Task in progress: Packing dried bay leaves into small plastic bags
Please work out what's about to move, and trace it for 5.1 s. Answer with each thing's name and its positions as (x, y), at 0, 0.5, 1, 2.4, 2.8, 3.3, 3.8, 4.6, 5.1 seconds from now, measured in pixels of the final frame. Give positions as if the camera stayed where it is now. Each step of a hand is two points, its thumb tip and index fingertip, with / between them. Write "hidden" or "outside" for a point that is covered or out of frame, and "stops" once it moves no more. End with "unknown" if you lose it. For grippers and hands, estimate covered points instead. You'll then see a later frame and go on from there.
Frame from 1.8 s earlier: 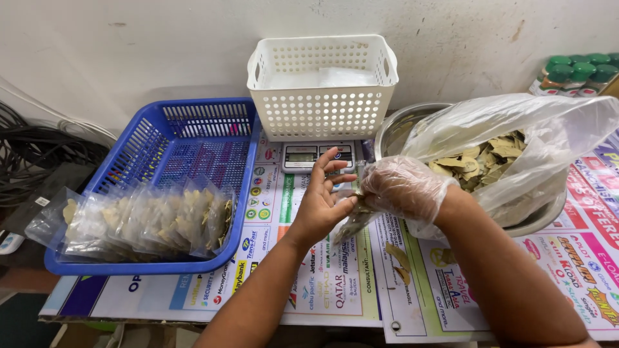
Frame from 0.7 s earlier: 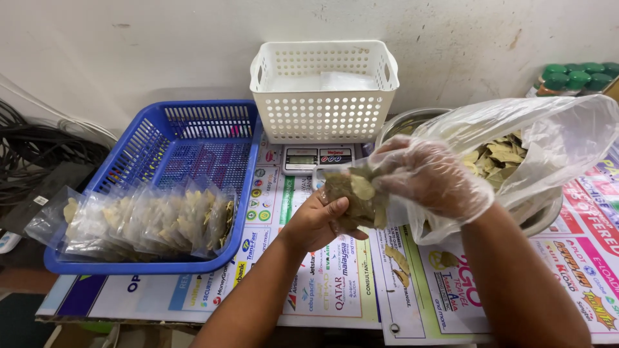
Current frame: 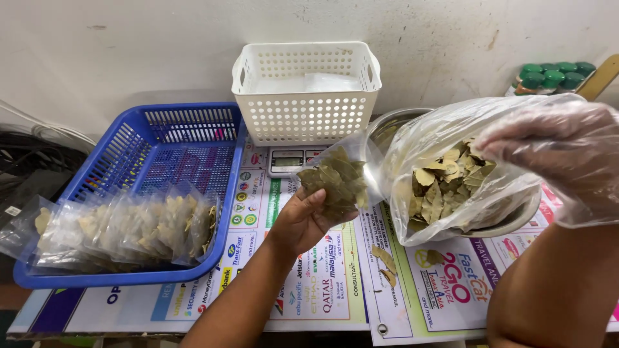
small clear plastic bag: (337, 181) (341, 182) (344, 186) (316, 181) (340, 172) (199, 136) (95, 166) (94, 186) (100, 174)
handful of dried bay leaves: hidden hidden (461, 127) (330, 183) hidden hidden hidden hidden hidden
left hand: (323, 194)/(338, 174) (325, 196)/(342, 176) (330, 204)/(349, 184) (312, 198)/(327, 164) (330, 206)/(274, 142) (190, 149)/(192, 99) (85, 156)/(73, 157) (65, 167)/(59, 164) (194, 82)/(186, 68)
right hand: (513, 161)/(483, 140) (436, 171)/(429, 160) (466, 128)/(474, 110) (358, 183)/(366, 120) (376, 174)/(372, 167) (373, 177)/(361, 148) (384, 177)/(376, 151) (438, 168)/(426, 140) (588, 140)/(560, 105)

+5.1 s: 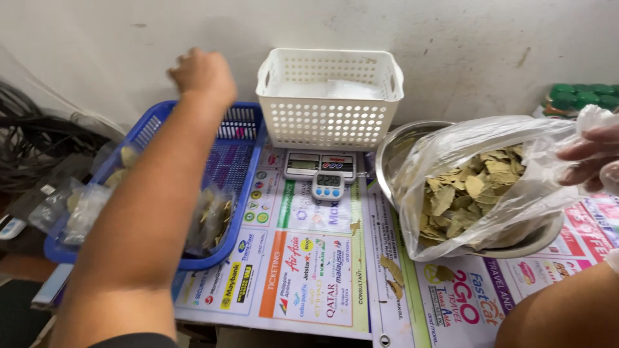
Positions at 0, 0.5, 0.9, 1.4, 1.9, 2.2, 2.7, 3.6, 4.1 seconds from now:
small clear plastic bag: hidden hidden hidden (358, 67) (379, 158) (379, 170) (371, 164) (372, 184) (368, 184)
left hand: (221, 84)/(215, 71) (323, 93)/(311, 82) (300, 75)/(304, 70) (340, 71)/(336, 69) (357, 166)/(352, 163) (358, 166)/(358, 162) (392, 203)/(363, 137) (382, 216)/(360, 157) (385, 220)/(354, 155)
right hand: (612, 169)/(585, 131) outside outside (550, 148)/(539, 122) (431, 184)/(418, 163) (400, 195)/(391, 164) (379, 167)/(355, 152) (415, 182)/(390, 171) (510, 190)/(482, 170)

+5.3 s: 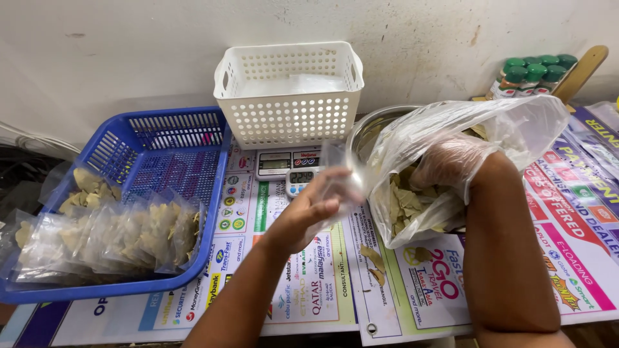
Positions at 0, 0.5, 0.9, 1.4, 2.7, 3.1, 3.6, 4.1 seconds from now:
small clear plastic bag: (337, 179) (393, 89) (368, 165) (330, 168) (344, 158) (341, 164) (339, 182) (339, 188)
large plastic bag of bay leaves: (450, 166) (444, 153) (459, 155) (432, 159) stops
handful of dried bay leaves: hidden hidden hidden hidden hidden (417, 123) (416, 109) (377, 164)
left hand: (340, 211)/(352, 178) (382, 104)/(399, 95) (369, 189)/(390, 163) (335, 154)/(340, 146) (344, 151)/(355, 138) (357, 184)/(348, 153) (366, 215)/(322, 152) (342, 225)/(355, 173)
right hand: (416, 185)/(410, 170) (443, 112)/(435, 106) (437, 148)/(421, 131) (388, 175)/(388, 133) (381, 168)/(374, 140) (409, 137)/(407, 119) (416, 130)/(429, 96) (372, 180)/(365, 166)

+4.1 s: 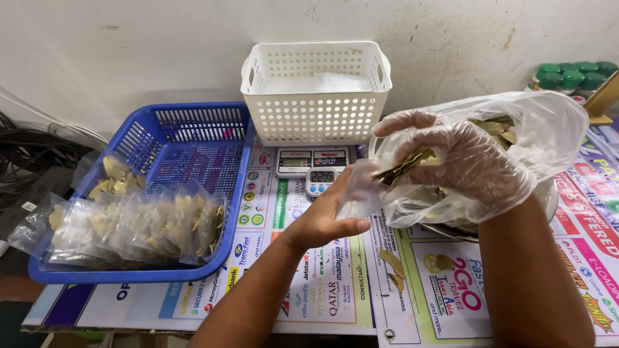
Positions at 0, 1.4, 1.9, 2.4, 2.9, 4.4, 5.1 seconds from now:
small clear plastic bag: (364, 189) (344, 172) (344, 173) (347, 174) (355, 180) (374, 186) (377, 183)
handful of dried bay leaves: (404, 166) (344, 173) (345, 175) (348, 177) (359, 188) (372, 202) hidden
handful of dried bay leaves: hidden hidden (461, 144) (426, 153) (436, 134) (390, 163) (381, 173)
left hand: (365, 226)/(379, 174) (336, 181)/(345, 155) (333, 181)/(344, 154) (336, 183)/(348, 157) (351, 195)/(362, 169) (366, 206)/(376, 175) (369, 204)/(381, 173)
right hand: (398, 182)/(392, 167) (464, 192)/(428, 150) (469, 148)/(454, 141) (436, 157)/(420, 152) (443, 141)/(438, 123) (394, 161)/(396, 149) (395, 158)/(389, 146)

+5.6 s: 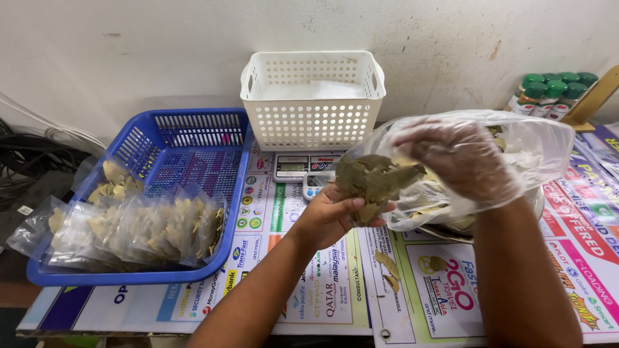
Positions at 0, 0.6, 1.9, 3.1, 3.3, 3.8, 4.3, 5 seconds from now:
small clear plastic bag: (372, 179) (357, 177) (215, 145) (137, 175) (129, 178) stops
small clear plastic bag: hidden hidden hidden hidden hidden hidden (342, 42) (393, 156)
handful of dried bay leaves: (377, 174) (357, 169) hidden hidden hidden hidden hidden hidden
left hand: (362, 204)/(379, 183) (354, 198)/(371, 172) (195, 155)/(182, 122) (148, 134)/(132, 117) (243, 87)/(234, 74) (303, 97)/(297, 93) (325, 47)/(319, 45) (380, 171)/(378, 154)
right hand: (404, 150)/(397, 146) (396, 170)/(385, 150) (421, 177)/(418, 153) (572, 185)/(548, 157) (607, 179)/(582, 147) outside (605, 146)/(579, 124) (437, 184)/(429, 156)

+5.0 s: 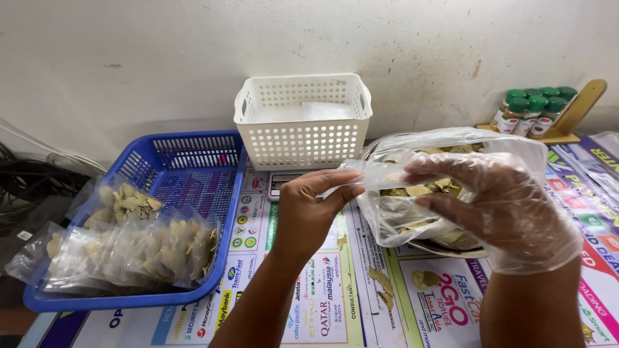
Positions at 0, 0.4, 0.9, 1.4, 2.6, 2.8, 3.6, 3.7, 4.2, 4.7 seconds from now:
small clear plastic bag: (375, 175) (351, 188) (345, 205) (345, 201) (353, 202) (350, 201) (352, 202) (353, 203) (343, 196) (343, 200)
handful of dried bay leaves: hidden hidden hidden hidden hidden hidden (451, 141) (445, 135) (367, 176) (337, 210)
left hand: (364, 190)/(361, 174) (375, 225)/(340, 172) (360, 218)/(339, 183) (358, 222)/(333, 177) (367, 229)/(336, 182) (364, 229)/(334, 181) (370, 237)/(334, 182) (370, 237)/(334, 182) (365, 227)/(321, 176) (361, 225)/(324, 175)
right hand: (418, 200)/(408, 174) (368, 193)/(355, 186) (360, 213)/(334, 206) (404, 186)/(377, 177) (459, 207)/(427, 181) (453, 209)/(432, 196) (445, 157)/(446, 139) (442, 150)/(449, 132) (360, 187)/(363, 174) (469, 146)/(463, 152)

